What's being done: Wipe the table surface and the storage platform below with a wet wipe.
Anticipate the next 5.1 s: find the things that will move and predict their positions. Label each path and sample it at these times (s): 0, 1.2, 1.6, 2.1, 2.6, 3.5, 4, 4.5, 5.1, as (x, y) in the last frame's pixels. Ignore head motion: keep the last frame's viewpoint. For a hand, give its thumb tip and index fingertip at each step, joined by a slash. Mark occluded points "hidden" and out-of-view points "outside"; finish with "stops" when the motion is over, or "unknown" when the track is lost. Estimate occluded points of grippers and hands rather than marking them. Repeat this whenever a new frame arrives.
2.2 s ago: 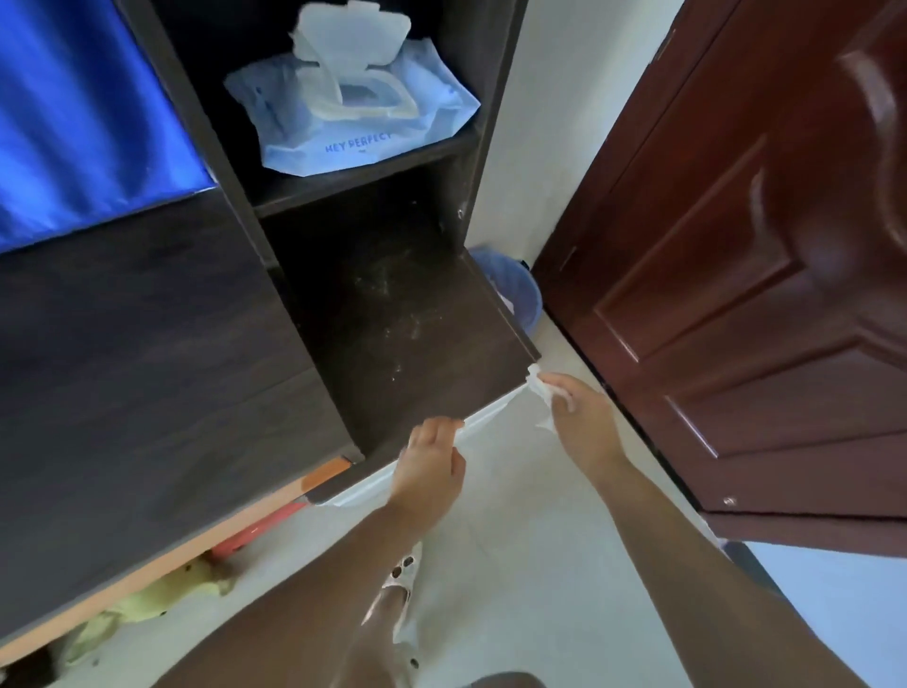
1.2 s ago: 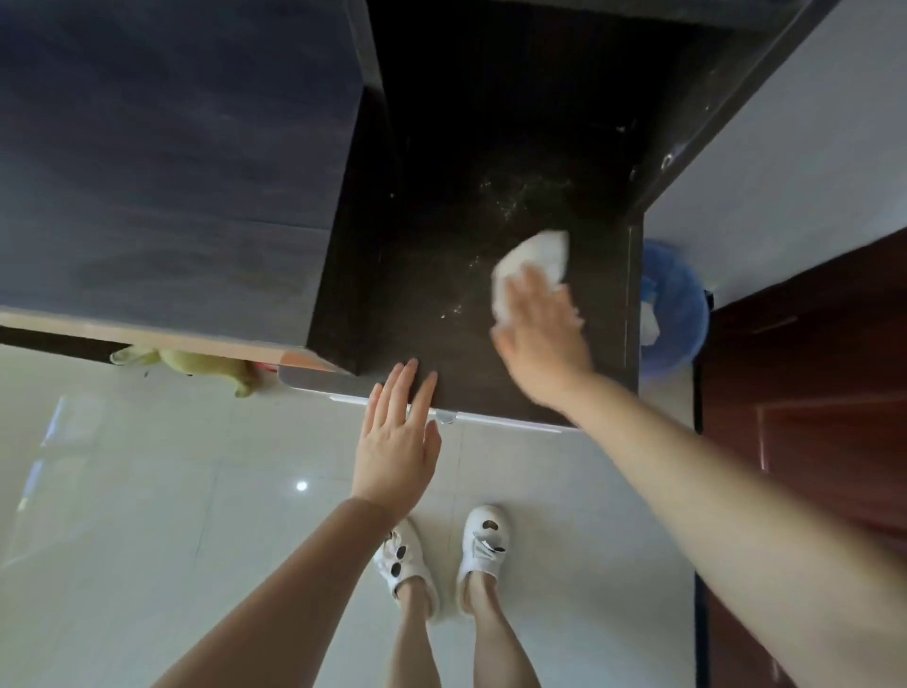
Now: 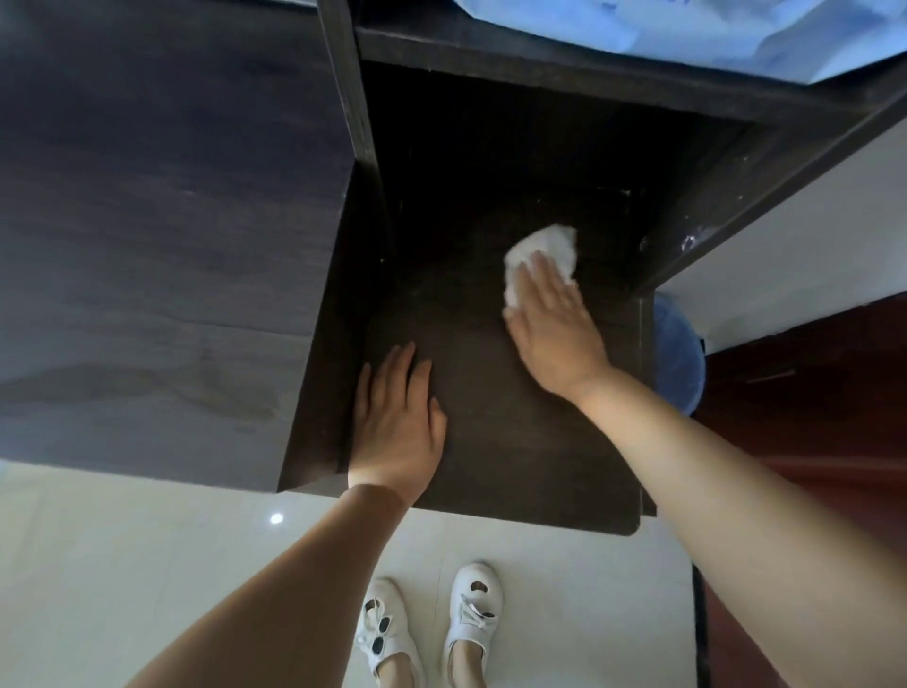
white wet wipe: (540, 260) (439, 200) (445, 319) (474, 306) (543, 365) (477, 351) (417, 274) (461, 306) (619, 470)
left hand: (430, 397)/(420, 365) (433, 399)/(420, 361) (429, 398)/(420, 359) (428, 398)/(419, 363) (429, 397)/(419, 366) (400, 493)/(397, 444) (365, 538)/(370, 495) (380, 529)/(387, 482) (408, 484)/(410, 445)
right hand: (509, 304)/(521, 257) (431, 248)/(425, 205) (468, 381)/(434, 344) (493, 352)/(467, 309) (552, 424)/(531, 371) (471, 401)/(466, 344) (445, 329)/(404, 280) (462, 356)/(446, 310) (592, 528)/(592, 473)

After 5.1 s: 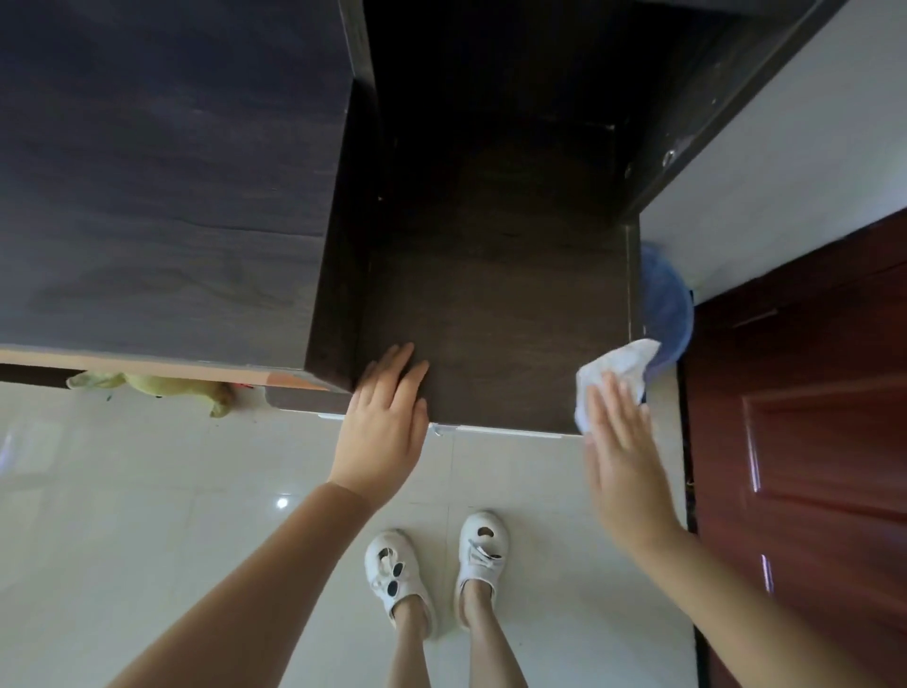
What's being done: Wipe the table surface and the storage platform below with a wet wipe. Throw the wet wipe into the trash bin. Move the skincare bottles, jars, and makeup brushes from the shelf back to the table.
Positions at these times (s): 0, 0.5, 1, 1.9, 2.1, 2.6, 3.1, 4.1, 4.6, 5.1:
white wet wipe: (612, 377) (341, 411) (464, 394) (589, 325) (737, 302) outside outside (623, 317) stops
left hand: (418, 397)/(417, 366) (281, 452)/(269, 400) (322, 467)/(342, 426) (422, 426)/(421, 375) (495, 370)/(501, 312) outside (815, 310)/(792, 282) (636, 386)/(627, 358) outside/(892, 224) outside
right hand: (589, 431)/(587, 384) (361, 431)/(324, 416) (485, 443)/(440, 404) (615, 344)/(590, 317) (770, 323)/(735, 265) outside outside (660, 300)/(657, 283) outside unknown

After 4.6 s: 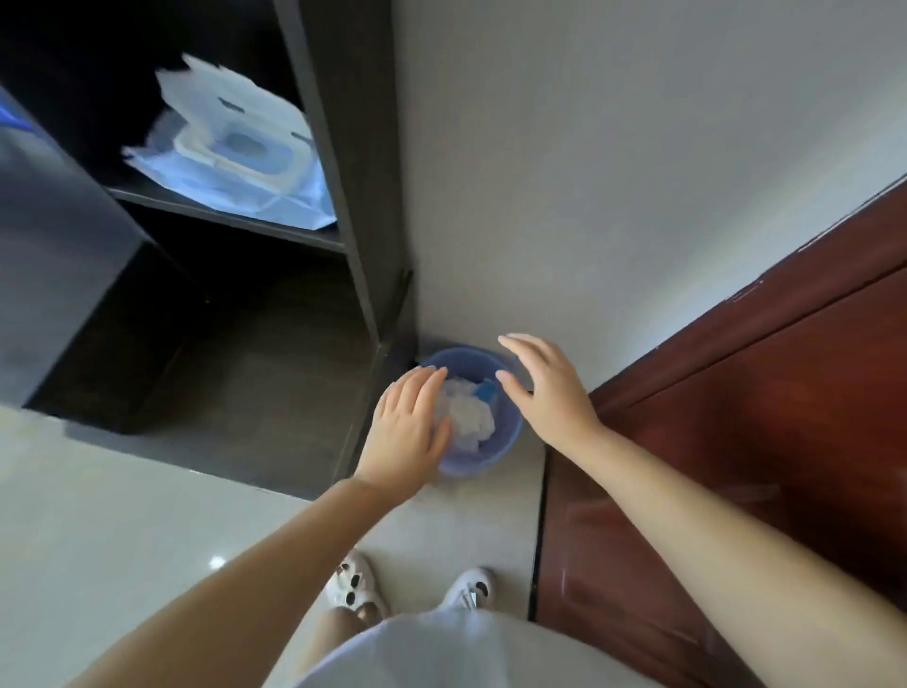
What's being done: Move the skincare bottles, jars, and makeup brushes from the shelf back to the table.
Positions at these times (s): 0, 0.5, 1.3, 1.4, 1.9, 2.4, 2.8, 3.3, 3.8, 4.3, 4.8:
white cream jar with blue band: outside outside outside outside outside outside (54, 187) (27, 162) stops
glass jar with rose-gold lid: outside outside outside outside outside outside (124, 200) (106, 188) (110, 191) stops
left hand: (444, 418)/(439, 374) (76, 303)/(81, 223) outside outside outside outside (22, 174)/(7, 146) outside unknown
right hand: (501, 372)/(503, 342) (187, 262)/(218, 208) outside outside outside outside (48, 190)/(110, 171) (24, 183)/(89, 134) outside outside outside

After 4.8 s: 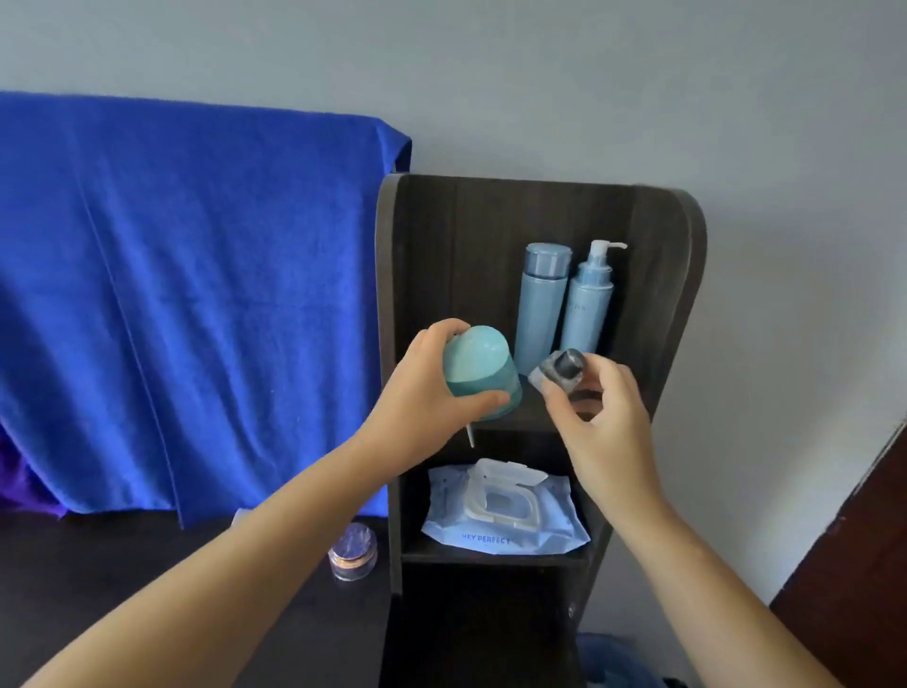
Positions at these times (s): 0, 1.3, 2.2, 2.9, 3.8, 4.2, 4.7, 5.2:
teal jar: (482, 372) hidden hidden (236, 591) stops
small square bottle with dark cap: (558, 373) (309, 598) stops
white-handled makeup brush: (432, 402) (432, 402) (437, 368) (211, 490) (189, 610) (208, 569) stops
green-handled makeup brush: (471, 436) (471, 436) (491, 399) (245, 478) (179, 587) (168, 597) stops
left hand: (508, 397)/(479, 332) (279, 527)/(286, 486) (426, 388)/(421, 381) (186, 477)/(172, 494) (150, 566)/(123, 567) (220, 429)/(220, 425) (527, 353)/(517, 312) (558, 331)/(530, 305)
right hand: (541, 382)/(558, 359) (307, 549)/(325, 515) (468, 370)/(482, 380) (221, 455)/(234, 462) (179, 554)/(203, 556) (255, 424)/(263, 422) (576, 370)/(579, 351) (564, 336)/(587, 328)

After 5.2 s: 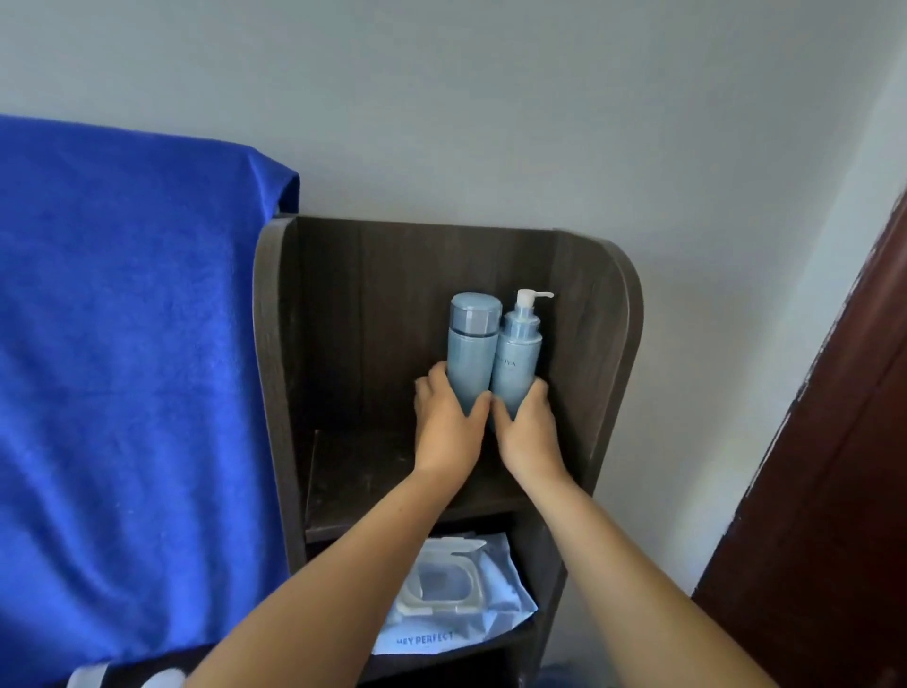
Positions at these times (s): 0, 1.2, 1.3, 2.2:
tall blue capped bottle: (472, 352) outside outside outside
blue pump bottle: (517, 356) outside outside outside
left hand: (486, 392)/(452, 362) outside outside outside
right hand: (492, 394)/(514, 381) outside outside outside

